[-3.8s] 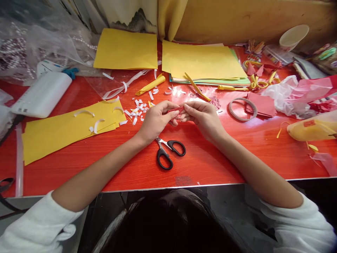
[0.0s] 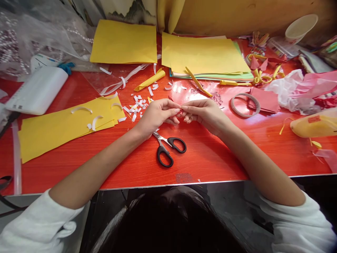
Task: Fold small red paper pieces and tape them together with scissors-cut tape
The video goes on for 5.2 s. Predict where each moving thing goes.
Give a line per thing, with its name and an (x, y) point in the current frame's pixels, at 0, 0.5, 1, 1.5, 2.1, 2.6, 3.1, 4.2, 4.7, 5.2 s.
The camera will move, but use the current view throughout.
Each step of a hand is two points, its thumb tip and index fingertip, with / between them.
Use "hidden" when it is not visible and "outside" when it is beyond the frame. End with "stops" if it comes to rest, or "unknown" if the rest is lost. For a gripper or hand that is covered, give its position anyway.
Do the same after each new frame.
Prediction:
left hand: (181, 111)/(181, 109) (178, 111)/(182, 107) (182, 116)/(184, 109) (185, 111)/(184, 102) (179, 105)/(177, 110) (175, 100)/(175, 107) (176, 104)/(175, 111) (177, 99)/(175, 106) (176, 104)/(175, 109) (178, 106)/(172, 115)
right hand: (182, 108)/(181, 110) (183, 107)/(182, 110) (180, 107)/(181, 111) (180, 106)/(183, 114) (179, 111)/(174, 118) (177, 117)/(172, 120) (181, 111)/(176, 118) (174, 113)/(177, 121) (174, 114)/(176, 123) (173, 115)/(175, 124)

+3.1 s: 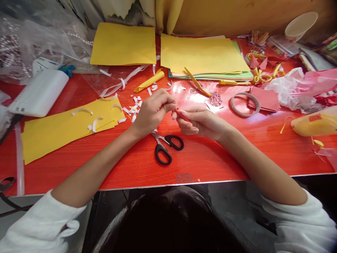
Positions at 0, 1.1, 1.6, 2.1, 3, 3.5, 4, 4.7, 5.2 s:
small folded red paper piece: (181, 115) (176, 111) (176, 114) (175, 111) (176, 112) (176, 110) (176, 112) (177, 112) (175, 108)
left hand: (175, 104)/(174, 112) (176, 100)/(174, 106) (175, 105)/(174, 110) (177, 106)/(171, 115) (174, 102)/(173, 107) (175, 109)/(175, 113) (176, 108)/(175, 113) (176, 107)/(174, 112) (173, 97)/(175, 106)
right hand: (180, 111)/(175, 118) (173, 113)/(176, 121) (173, 114)/(175, 123) (173, 116)/(175, 124) (173, 115)/(175, 124) (174, 114)/(171, 122) (174, 119)/(174, 124) (178, 111)/(174, 118) (177, 111)/(175, 119)

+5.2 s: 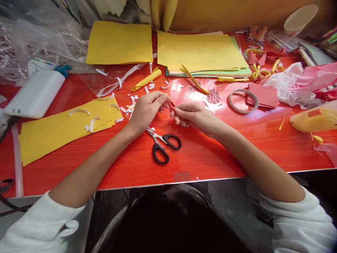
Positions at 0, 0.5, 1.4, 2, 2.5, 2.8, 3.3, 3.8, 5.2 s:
left hand: (169, 96)/(172, 104) (172, 103)/(171, 110) (175, 101)/(171, 108) (173, 102)/(170, 109) (177, 106)/(169, 112) (175, 107)/(167, 112) (177, 104)/(168, 113) (178, 100)/(168, 111) (172, 112)/(172, 107)
right hand: (174, 109)/(172, 117) (174, 110)/(173, 118) (172, 107)/(173, 117) (168, 120)/(169, 126) (169, 118)/(168, 123) (171, 112)/(168, 120) (168, 119)/(169, 122) (168, 122)/(169, 123) (174, 113)/(173, 113)

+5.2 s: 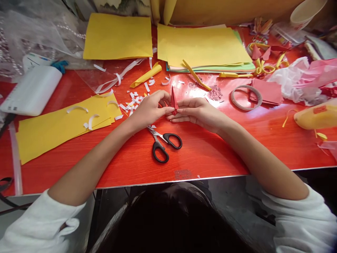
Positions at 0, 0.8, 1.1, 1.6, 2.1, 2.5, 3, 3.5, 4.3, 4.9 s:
small folded red paper piece: (174, 103) (173, 105) (174, 103) (179, 101) (180, 99) (176, 104) (173, 108) (175, 108) (172, 108) (172, 105)
left hand: (172, 109)/(172, 104) (173, 107)/(171, 107) (174, 109)/(174, 105) (173, 108)/(179, 104) (177, 104)/(178, 106) (176, 100)/(176, 105) (172, 101)/(175, 107) (175, 105)/(174, 110) (168, 100)/(169, 106) (172, 95)/(174, 101)
right hand: (175, 110)/(173, 110) (174, 109)/(171, 111) (175, 108)/(174, 110) (174, 109)/(173, 111) (173, 103)/(175, 113) (177, 100)/(179, 103) (170, 113)/(173, 119) (171, 113)/(172, 122) (172, 113)/(173, 120) (171, 114)/(176, 121)

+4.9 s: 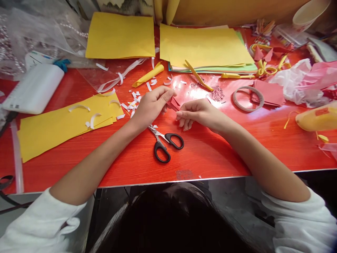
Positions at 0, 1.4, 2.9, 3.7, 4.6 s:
left hand: (175, 95)/(176, 101) (170, 97)/(168, 98) (177, 105)/(176, 104) (180, 105)/(173, 110) (187, 113)/(180, 116)
right hand: (173, 114)/(178, 121) (179, 110)/(180, 115) (172, 116)/(178, 123) (171, 120)/(185, 127) (183, 96)/(191, 105)

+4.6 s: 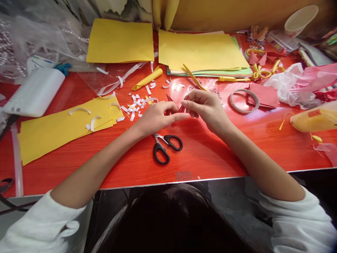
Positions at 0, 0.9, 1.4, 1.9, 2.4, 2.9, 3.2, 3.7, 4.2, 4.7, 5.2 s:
left hand: (185, 115)/(178, 118) (183, 106)/(172, 111) (180, 105)/(169, 113) (178, 102)/(167, 115) (161, 111)/(176, 106) (163, 112)/(178, 111) (165, 113)/(177, 112) (164, 113)/(182, 109) (164, 114)/(182, 108) (168, 115)/(183, 109) (172, 117)/(182, 109)
right hand: (181, 99)/(189, 108) (170, 118)/(173, 126) (171, 123)/(176, 130) (170, 123)/(177, 130) (186, 97)/(187, 107) (184, 103)/(185, 107) (183, 105)/(180, 103) (185, 113)/(183, 104) (187, 118)/(189, 120) (194, 121)/(186, 114) (181, 122)/(187, 118)

